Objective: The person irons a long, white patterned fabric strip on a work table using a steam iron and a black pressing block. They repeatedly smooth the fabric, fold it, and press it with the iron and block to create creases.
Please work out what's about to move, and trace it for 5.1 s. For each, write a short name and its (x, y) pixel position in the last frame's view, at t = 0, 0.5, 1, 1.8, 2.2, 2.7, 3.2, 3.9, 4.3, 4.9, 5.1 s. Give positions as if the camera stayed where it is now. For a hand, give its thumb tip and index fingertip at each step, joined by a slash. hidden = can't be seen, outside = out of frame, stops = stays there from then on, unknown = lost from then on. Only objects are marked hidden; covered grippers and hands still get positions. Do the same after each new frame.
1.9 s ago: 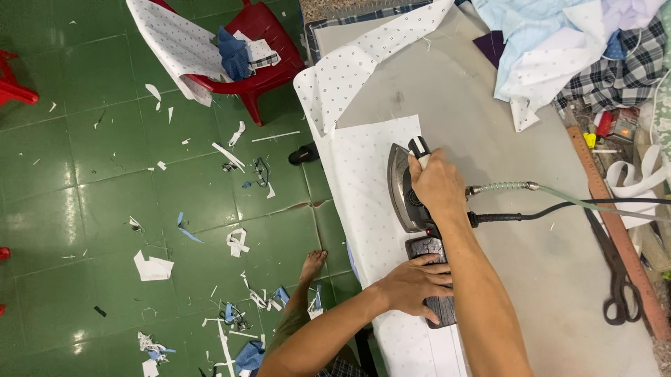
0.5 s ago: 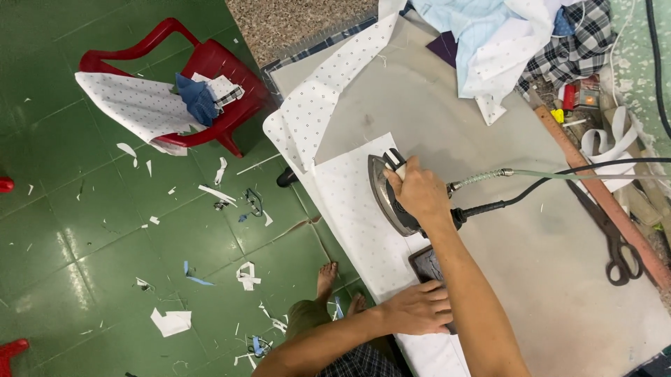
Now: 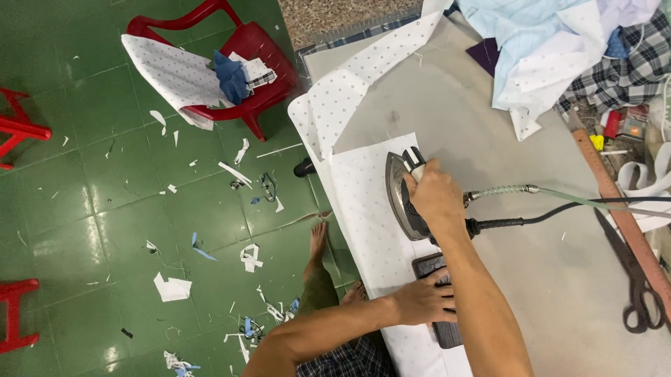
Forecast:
steam iron: (414, 196) (403, 164) (397, 147) (514, 241) (564, 375) outside outside (444, 282) (439, 286) stops
black pressing block: (440, 299) (427, 256) (426, 247) (408, 186) (426, 227) (472, 373) (423, 226) (400, 161) stops
left hand: (427, 325)/(469, 317) (418, 282)/(453, 274) (418, 277)/(451, 265) (394, 201)/(431, 196) (414, 235)/(446, 236) outside (406, 232)/(449, 230) (385, 179)/(424, 169) stops
right hand: (406, 174)/(428, 179) (399, 148)/(418, 150) (393, 129)/(411, 130) (515, 222)/(532, 226) (574, 362)/(590, 367) (583, 372)/outside (582, 367)/(591, 364) (429, 268)/(447, 275) stops

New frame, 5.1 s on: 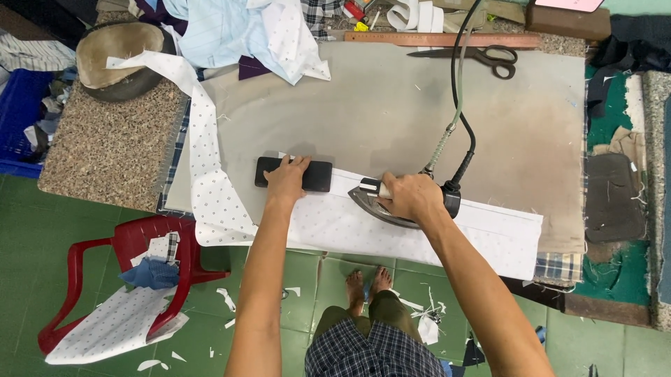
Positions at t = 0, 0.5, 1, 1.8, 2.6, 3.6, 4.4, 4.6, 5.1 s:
steam iron: (398, 203) (398, 202) (399, 202) (398, 199) (453, 207) (524, 219) stops
black pressing block: (294, 174) (294, 174) (295, 175) (294, 172) (347, 186) (396, 198) stops
left hand: (302, 194)/(310, 160) (302, 194)/(310, 160) (302, 194)/(311, 160) (302, 194)/(310, 158) (352, 203)/(362, 174) (398, 209)/(408, 185) stops
right hand: (385, 201)/(394, 191) (385, 201)/(394, 192) (386, 201)/(395, 191) (382, 201)/(392, 188) (429, 209)/(442, 199) (502, 220)/(510, 210) stops

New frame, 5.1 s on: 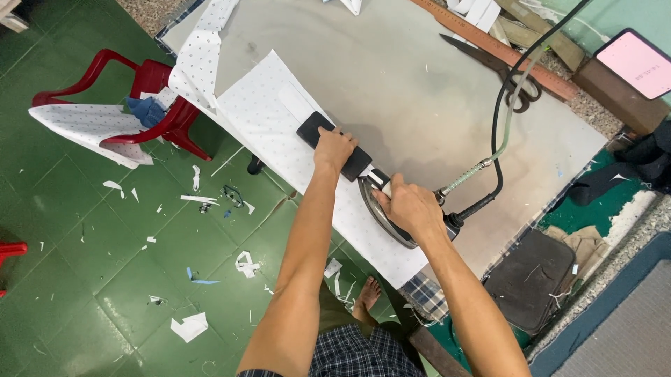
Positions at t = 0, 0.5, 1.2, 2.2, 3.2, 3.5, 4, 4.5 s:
steam iron: (397, 212) (397, 211) (396, 211) (394, 211) (397, 210) (395, 205) (377, 193) (322, 140)
black pressing block: (334, 147) (335, 147) (334, 146) (334, 147) (335, 146) (330, 137) (287, 109) (268, 86)
left hand: (332, 156)/(353, 144) (333, 156)/(352, 145) (333, 155)/(352, 145) (335, 155)/(353, 145) (337, 155)/(355, 145) (333, 165)/(351, 130) (286, 129)/(308, 99) (272, 102)/(286, 72)
right hand: (378, 195)/(395, 197) (376, 195)/(394, 197) (376, 195)/(395, 196) (374, 196)/(395, 197) (386, 192)/(403, 180) (443, 247)/(415, 212) (360, 184)/(383, 173) (307, 128)/(330, 124)

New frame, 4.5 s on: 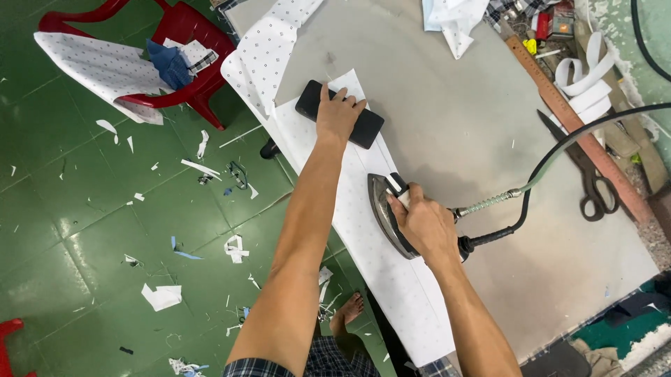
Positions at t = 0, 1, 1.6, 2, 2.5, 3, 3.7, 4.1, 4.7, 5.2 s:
steam iron: (401, 216) (397, 201) (392, 209) (377, 181) (376, 181) (377, 188) (360, 150) (348, 130) (340, 112) (335, 102)
black pressing block: (340, 114) (339, 250) (439, 293) (430, 266) (432, 265) (430, 265) (426, 248) (413, 221) stops
left hand: (338, 133)/(364, 103) (362, 269)/(350, 228) (444, 320)/(468, 300) (431, 291)/(462, 277) (436, 300)/(458, 276) (437, 300)/(457, 276) (424, 279)/(453, 258) (415, 257)/(440, 228) (412, 257)/(436, 227) (411, 257)/(434, 227)
right hand: (391, 201)/(410, 196) (380, 172)/(401, 175) (379, 184)/(402, 190) (362, 155)/(386, 161) (363, 154)/(385, 159) (364, 161)/(389, 165) (345, 121)/(371, 126) (333, 100)/(359, 104) (324, 82)/(351, 84) (317, 70)/(345, 72)

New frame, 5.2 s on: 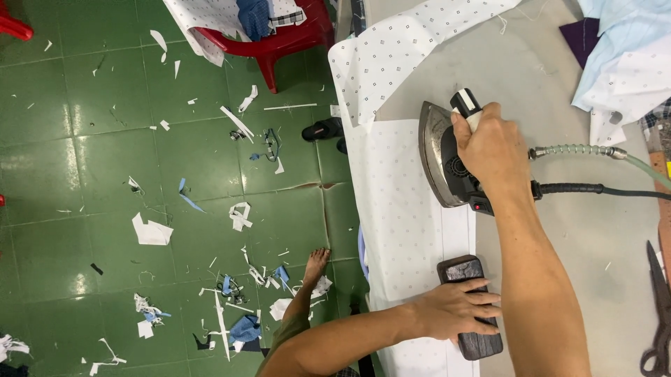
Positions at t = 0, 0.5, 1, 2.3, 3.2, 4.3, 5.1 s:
steam iron: (457, 156) (456, 144) (453, 134) outside outside outside (506, 346)
black pressing block: (470, 307) (471, 307) (470, 307) (446, 310) (489, 373) (488, 365) (464, 167)
left hand: (451, 345)/(496, 330) (452, 344)/(497, 331) (453, 344)/(494, 330) (437, 340)/(472, 330) outside (461, 375)/outside (474, 193)/(496, 164)
right hand: (456, 113)/(486, 128) (456, 101)/(485, 113) (454, 90)/(484, 104) outside outside outside (491, 319)/(500, 325)

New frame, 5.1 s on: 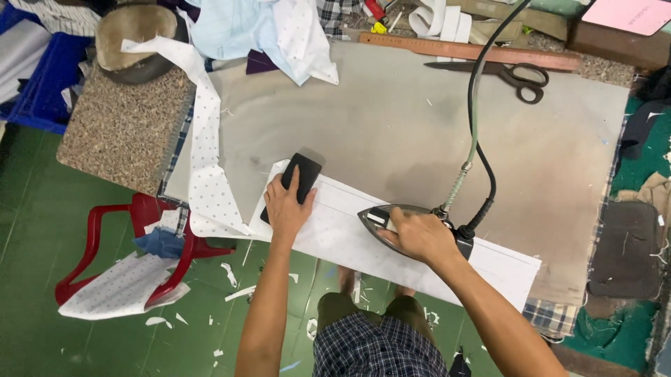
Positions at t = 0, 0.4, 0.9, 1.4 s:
steam iron: (409, 230) (415, 241) (564, 294) outside
black pressing block: (290, 191) (314, 197) (437, 238) (555, 266)
left hand: (314, 189)/(298, 169) (332, 210)/(332, 180) (438, 261)/(453, 227) (558, 289)/(576, 255)
right hand: (382, 234)/(398, 224) (384, 236)/(402, 233) (539, 279)/(553, 277) outside

